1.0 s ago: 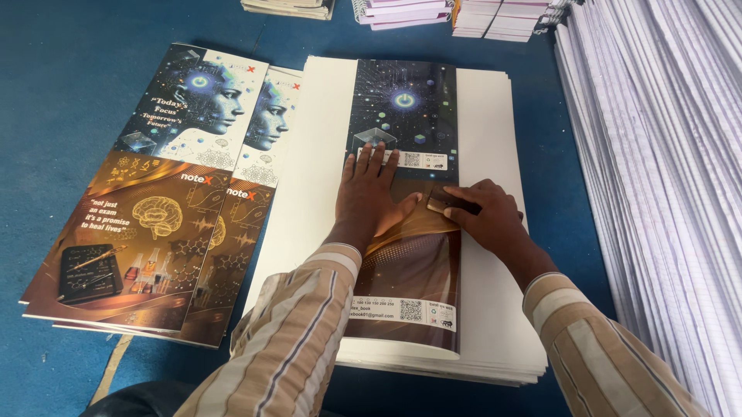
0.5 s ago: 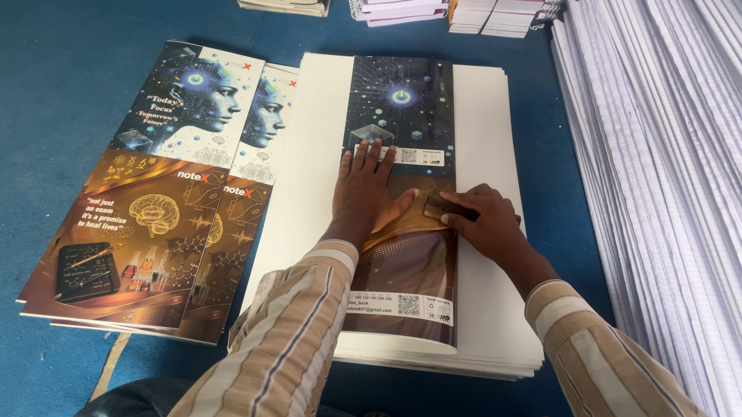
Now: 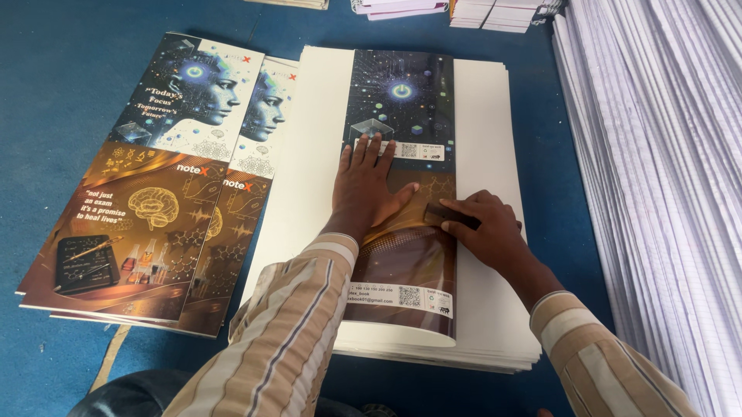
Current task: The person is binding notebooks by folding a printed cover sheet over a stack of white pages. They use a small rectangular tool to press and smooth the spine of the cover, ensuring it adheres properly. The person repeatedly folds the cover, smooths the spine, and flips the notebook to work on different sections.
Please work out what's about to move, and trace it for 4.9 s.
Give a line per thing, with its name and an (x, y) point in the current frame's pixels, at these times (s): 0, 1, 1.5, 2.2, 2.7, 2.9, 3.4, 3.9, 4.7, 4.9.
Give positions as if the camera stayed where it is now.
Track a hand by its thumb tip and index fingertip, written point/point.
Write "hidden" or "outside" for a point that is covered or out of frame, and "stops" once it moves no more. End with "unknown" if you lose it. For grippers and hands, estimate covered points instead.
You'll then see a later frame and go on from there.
dark brown rectangular smoothing tool: (470, 220) (470, 246) (471, 255) (470, 277) (470, 290) (470, 295) (469, 307) (469, 313) stops
right hand: (446, 227)/(444, 201) (448, 254)/(444, 230) (450, 268)/(441, 243) (449, 295)/(436, 271) (450, 313)/(431, 285) (450, 318)/(431, 291) (454, 333)/(432, 306) (452, 340)/(436, 319) (458, 349)/(439, 328) (456, 346)/(442, 328)

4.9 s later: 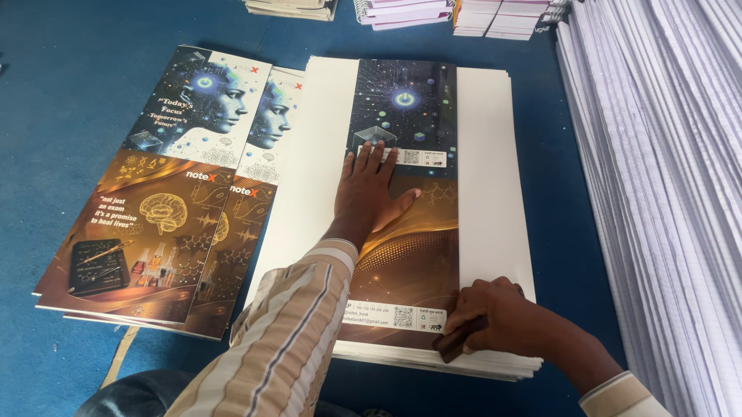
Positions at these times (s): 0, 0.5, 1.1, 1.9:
dark brown rectangular smoothing tool: (475, 323) (522, 247) (555, 245) (549, 257)
left hand: (418, 192)/(393, 147) (419, 191)/(390, 143) (398, 179)/(388, 173) (393, 187)/(388, 176)
right hand: (460, 353)/(447, 334) (515, 242)/(508, 223) (558, 228)/(560, 212) (552, 222)/(558, 210)

